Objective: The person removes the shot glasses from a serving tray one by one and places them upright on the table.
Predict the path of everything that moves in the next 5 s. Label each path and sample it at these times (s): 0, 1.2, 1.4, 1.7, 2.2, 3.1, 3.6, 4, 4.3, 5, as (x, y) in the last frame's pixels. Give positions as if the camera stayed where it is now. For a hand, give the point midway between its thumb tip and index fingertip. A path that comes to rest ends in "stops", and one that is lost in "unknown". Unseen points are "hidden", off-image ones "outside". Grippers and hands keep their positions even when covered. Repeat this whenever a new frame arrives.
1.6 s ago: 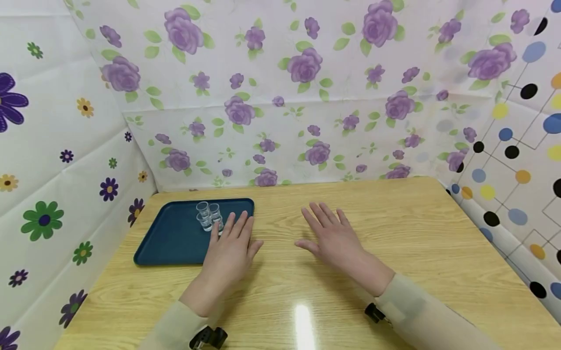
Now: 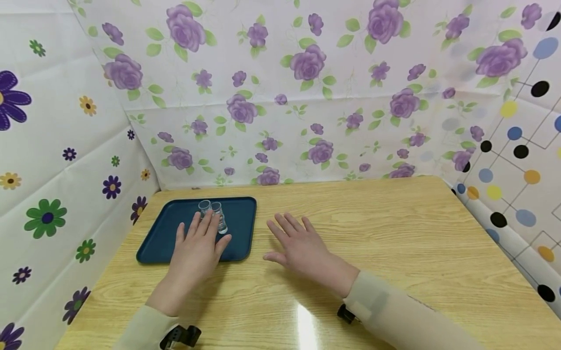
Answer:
dark teal serving tray: (197, 229) (197, 229) (197, 229) (197, 229) (197, 229) (197, 229) (197, 229) (201, 231) (204, 231) (219, 230)
left hand: (222, 224) (195, 225) (190, 225) (183, 226) (173, 228) (165, 237) (163, 237) (165, 239) (169, 239) (183, 238)
right hand: (264, 237) (243, 253) unknown

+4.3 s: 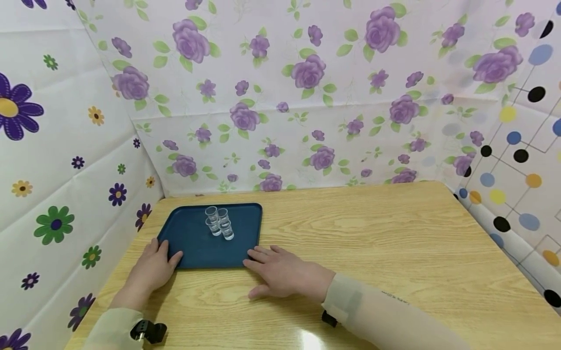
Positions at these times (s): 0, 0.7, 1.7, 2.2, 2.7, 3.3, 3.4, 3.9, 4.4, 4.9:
dark teal serving tray: (208, 236) (222, 235) (247, 232) (257, 231) (265, 230) (275, 231) (276, 231) (284, 231) stops
left hand: (172, 245) (187, 243) (211, 242) unknown
right hand: (244, 275) (260, 273) (286, 269) (297, 267) (307, 266) unknown

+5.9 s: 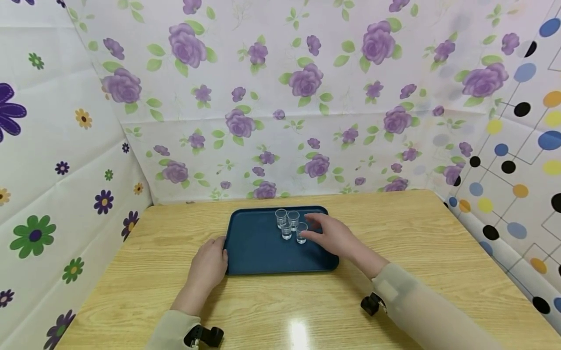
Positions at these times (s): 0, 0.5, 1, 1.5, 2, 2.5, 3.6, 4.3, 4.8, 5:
clear shot glass: (301, 233) (302, 233) (302, 234) (303, 235) (308, 233) (331, 224) (364, 219) stops
right hand: (299, 223) (297, 228) (295, 231) (296, 232) (302, 229) (323, 221) (356, 214) (357, 210) (344, 199) (333, 199)

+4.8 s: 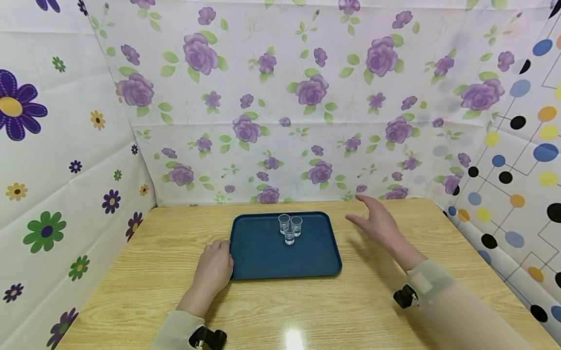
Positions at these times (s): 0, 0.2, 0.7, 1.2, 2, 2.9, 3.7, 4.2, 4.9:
clear shot glass: (296, 227) (296, 227) (296, 227) (296, 227) (297, 226) (302, 225) (319, 229) (339, 236) (369, 237)
right hand: (346, 204) (336, 205) (312, 210) (302, 214) (292, 219) (296, 221) (313, 227) (332, 231) (360, 231)

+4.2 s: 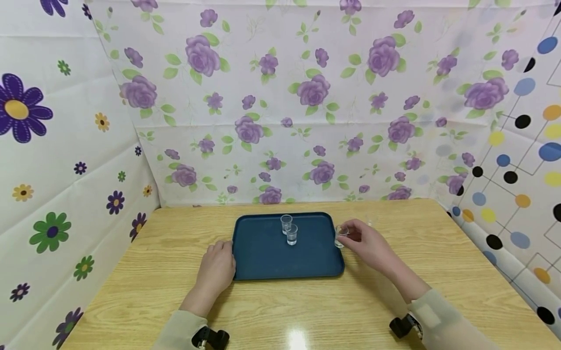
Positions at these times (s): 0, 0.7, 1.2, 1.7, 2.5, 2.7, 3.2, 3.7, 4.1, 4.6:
clear shot glass: (341, 236) (372, 238) (385, 234) (388, 229) (386, 225) stops
right hand: (334, 231) (363, 231) (376, 227) (381, 223) (379, 219) (380, 216) (365, 205) (331, 209) (312, 214) (297, 220)

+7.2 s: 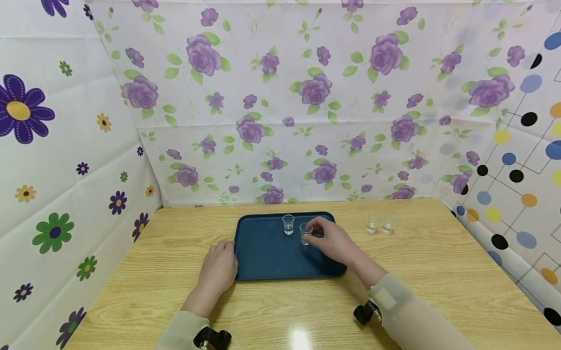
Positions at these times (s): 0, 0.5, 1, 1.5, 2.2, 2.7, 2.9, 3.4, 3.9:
clear shot glass: (306, 234) (320, 233) (337, 232) (349, 232) (363, 234) (375, 237) (377, 238) stops
right hand: (301, 232) (315, 232) (330, 230) (343, 230) (355, 230) (366, 233) (368, 234) (371, 236) (372, 239)

